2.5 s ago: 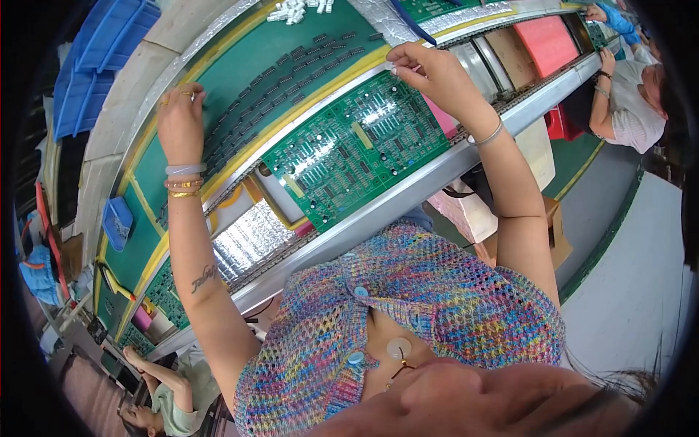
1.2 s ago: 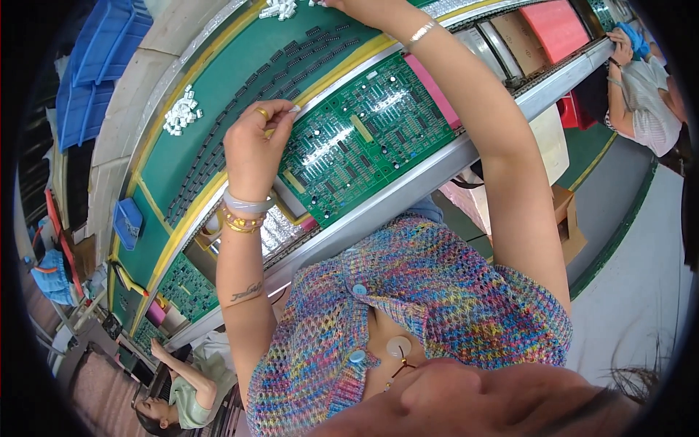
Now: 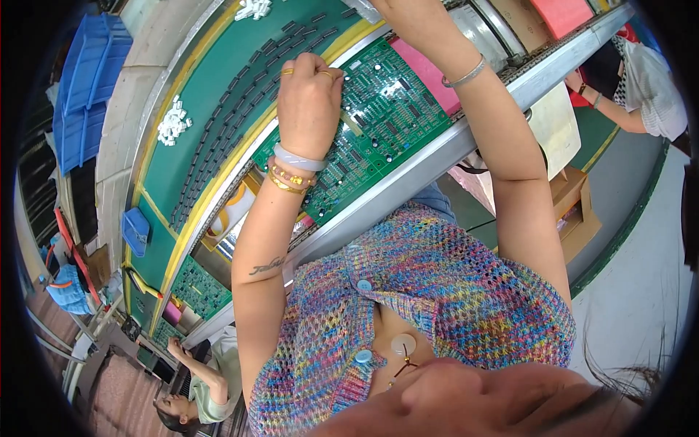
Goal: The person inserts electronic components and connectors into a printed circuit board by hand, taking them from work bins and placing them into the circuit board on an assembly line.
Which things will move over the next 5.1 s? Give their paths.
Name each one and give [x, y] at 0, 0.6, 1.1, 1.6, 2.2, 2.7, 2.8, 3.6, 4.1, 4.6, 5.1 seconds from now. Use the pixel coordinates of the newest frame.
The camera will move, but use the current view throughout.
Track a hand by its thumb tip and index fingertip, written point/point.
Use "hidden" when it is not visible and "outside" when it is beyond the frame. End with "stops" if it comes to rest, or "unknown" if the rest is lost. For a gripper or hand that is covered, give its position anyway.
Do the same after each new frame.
green printed circuit board: [352, 131] [352, 131] [352, 131] [352, 131] [352, 131] [352, 131] [352, 131] [352, 131] [426, 75] [505, 40] [505, 40]
green printed circuit board: [200, 290] [200, 290] [200, 290] [200, 290] [200, 290] [200, 290] [200, 290] [200, 290] [207, 279] [241, 228] [313, 165]
small white connector: hidden [313, 74] [295, 118] [293, 124] [292, 123] [292, 123] [292, 123] [292, 123] hidden hidden hidden
small white connector: hidden hidden hidden [272, 137] [284, 130] [282, 129] [284, 130] hidden hidden hidden hidden
left hand: [340, 81]/[338, 77] [196, 117]/[193, 113] [206, 122]/[200, 116] [270, 144]/[268, 138] [282, 137]/[277, 133] [281, 136]/[277, 133] [281, 136]/[277, 133] [282, 146]/[282, 134] [185, 278]/[182, 292] [226, 267]/[214, 266] [277, 172]/[266, 166]
right hand: outside [321, 70]/[318, 62] [302, 114]/[301, 111] [310, 124]/[304, 120] [341, 245]/[335, 241] [338, 243]/[331, 239] [337, 243]/[330, 239] [330, 239]/[323, 235] [405, 151]/[401, 134] [376, 154]/[367, 139] [400, 145]/[392, 133]

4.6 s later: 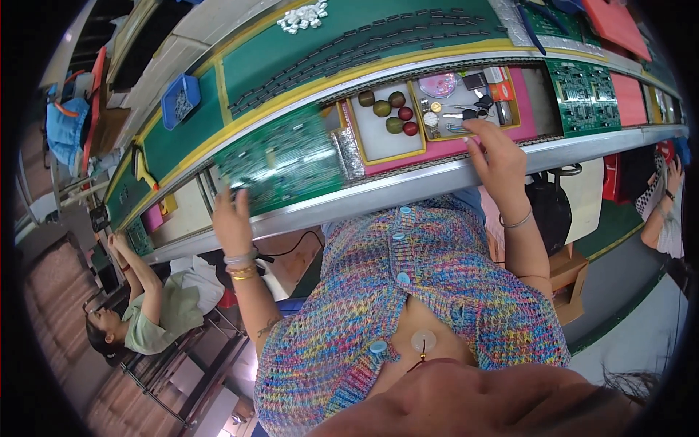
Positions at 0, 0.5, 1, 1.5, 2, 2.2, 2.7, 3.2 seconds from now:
green printed circuit board: [280, 162] [421, 119] [427, 129] stops
black IC chip: hidden hidden [424, 53] [435, 64] [418, 128] stops
left hand: [245, 192]/[229, 186] [378, 110]/[372, 99] [422, 57]/[422, 50] [426, 67]/[432, 62] [399, 122]/[422, 123] [397, 123]/[420, 124] stops
right hand: [468, 141]/[468, 125] [488, 144]/[488, 131] [494, 149]/[495, 137] [492, 145]/[495, 133] [487, 154]/[490, 146] stops

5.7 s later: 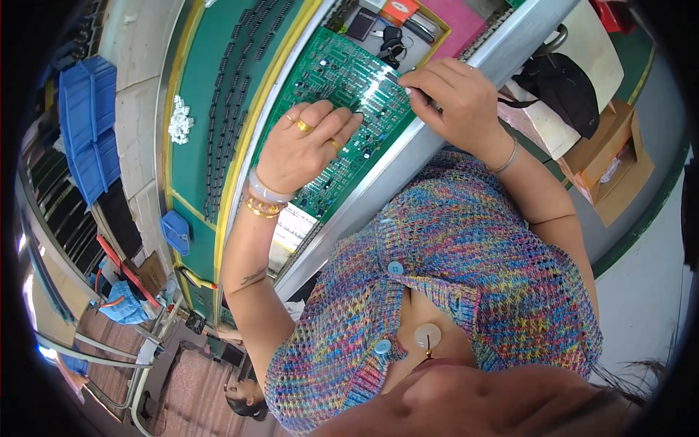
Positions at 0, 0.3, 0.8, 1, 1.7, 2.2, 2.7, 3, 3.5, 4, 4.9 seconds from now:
black IC chip: hidden [259, 54] [260, 57] [372, 99] [380, 91] [377, 95] [379, 98] [379, 98] [379, 98] [379, 98] hidden
black IC chip: hidden hidden hidden hidden hidden hidden [260, 44] [336, 71] [359, 63] [358, 61] hidden
left hand: [333, 135]/[355, 118] [261, 61]/[256, 55] [254, 65]/[249, 59] [348, 109]/[356, 95] [360, 113]/[381, 93] [357, 115]/[375, 96] [257, 48]/[253, 42] [309, 76]/[321, 64] [337, 79]/[353, 65] [338, 78]/[352, 65] [273, 26]/[264, 22]
right hand: [413, 90]/[408, 83] [414, 90]/[408, 84] [415, 90]/[411, 82] [412, 92]/[408, 84] [411, 94]/[407, 84] [410, 94]/[406, 84] [411, 94]/[407, 86] [412, 93]/[408, 85] [412, 95]/[409, 86] [411, 96]/[408, 87] [371, 204]/[339, 181]

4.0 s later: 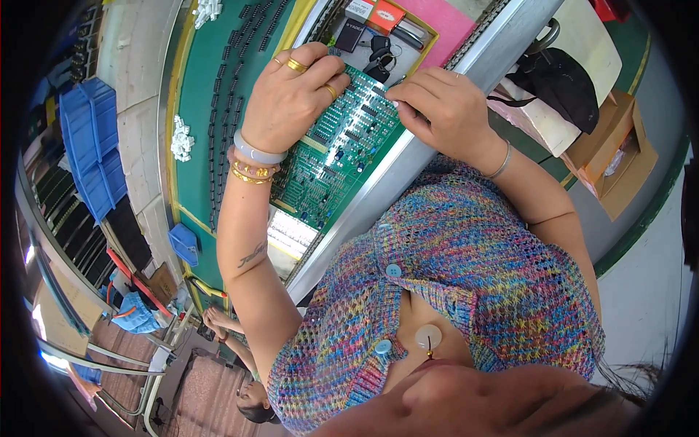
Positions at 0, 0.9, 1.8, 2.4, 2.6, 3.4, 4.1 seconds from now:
green printed circuit board: [321, 142] [319, 142] [350, 90] stops
black IC chip: hidden [262, 40] [314, 145] [318, 144] [316, 139] hidden hidden
black IC chip: hidden hidden hidden hidden hidden [266, 34] [339, 146]
left hand: [329, 92]/[341, 79] [263, 44]/[254, 41] [300, 164]/[311, 145] [301, 164]/[315, 145] [300, 157]/[310, 142] [267, 44]/[263, 36] [322, 160]/[335, 146]
right hand: [400, 104]/[397, 96] [370, 211]/[337, 191] [403, 141]/[387, 119] [405, 137]/[388, 122] unknown

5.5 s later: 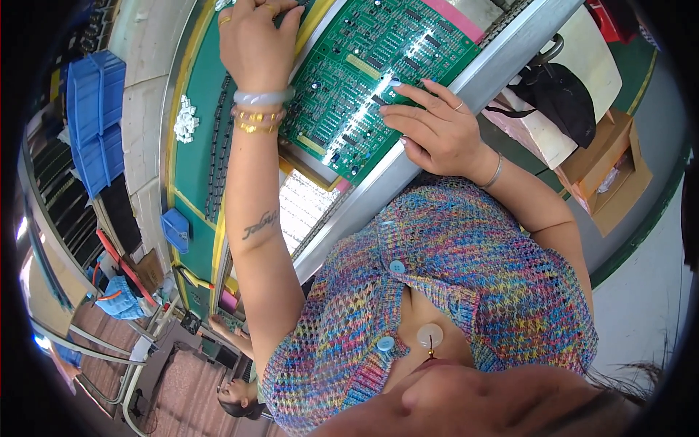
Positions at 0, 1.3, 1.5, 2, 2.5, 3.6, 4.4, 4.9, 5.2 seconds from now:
black IC chip: [301, 5] [368, 114] [370, 113] hidden hidden hidden hidden hidden hidden
black IC chip: hidden hidden hidden outside [348, 96] [353, 90] hidden hidden hidden
small white connector: hidden hidden hidden hidden hidden hidden outside [311, 40] [322, 57]
small white connector: hidden hidden hidden hidden hidden hidden hidden [202, 120] [224, 116]
left hand: [298, 17]/[291, 12] [349, 132]/[365, 115] [345, 127]/[365, 110] outside [324, 107]/[344, 93] [335, 109]/[346, 94] [215, 126]/[210, 127] [208, 114]/[202, 109] [230, 114]/[219, 109]

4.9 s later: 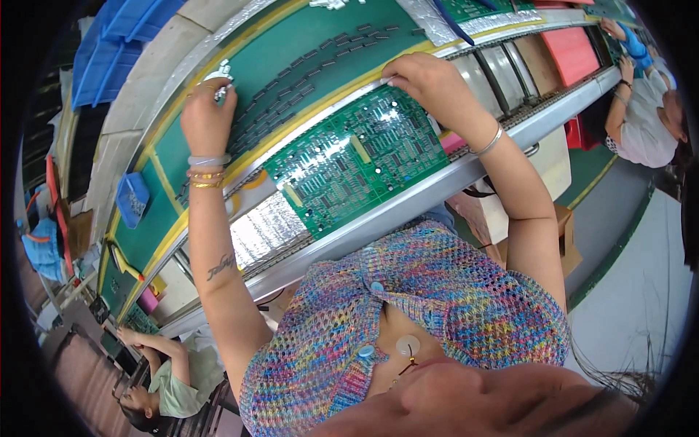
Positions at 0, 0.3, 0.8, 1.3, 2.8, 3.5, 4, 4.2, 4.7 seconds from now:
green printed circuit board: [358, 162] [358, 162] [358, 162] [358, 162] [358, 162] [358, 162] [358, 162] [358, 162] [374, 145]
small white connector: [386, 80] [377, 96] stops
small white connector: [223, 92] [255, 99] [294, 112] [351, 106] hidden hidden hidden hidden hidden
small white connector: hidden hidden hidden hidden [322, 123] [312, 133] [305, 141] stops
small white connector: hidden hidden hidden hidden [227, 85] [264, 138] [291, 143] [292, 144] hidden
left hand: [231, 89]/[228, 82] [262, 100]/[253, 89] [297, 118]/[293, 108] [347, 114]/[346, 106] [229, 89]/[223, 89] [262, 144]/[258, 137] [290, 150]/[285, 146] [290, 151]/[287, 145] [282, 162]/[279, 149]
right hand: [392, 81]/[392, 75] [383, 98]/[384, 92] [383, 39]/[377, 29] outside [332, 122]/[333, 119] [319, 136]/[317, 134] [349, 243]/[344, 237] [341, 251]/[336, 246] [337, 231]/[327, 220]

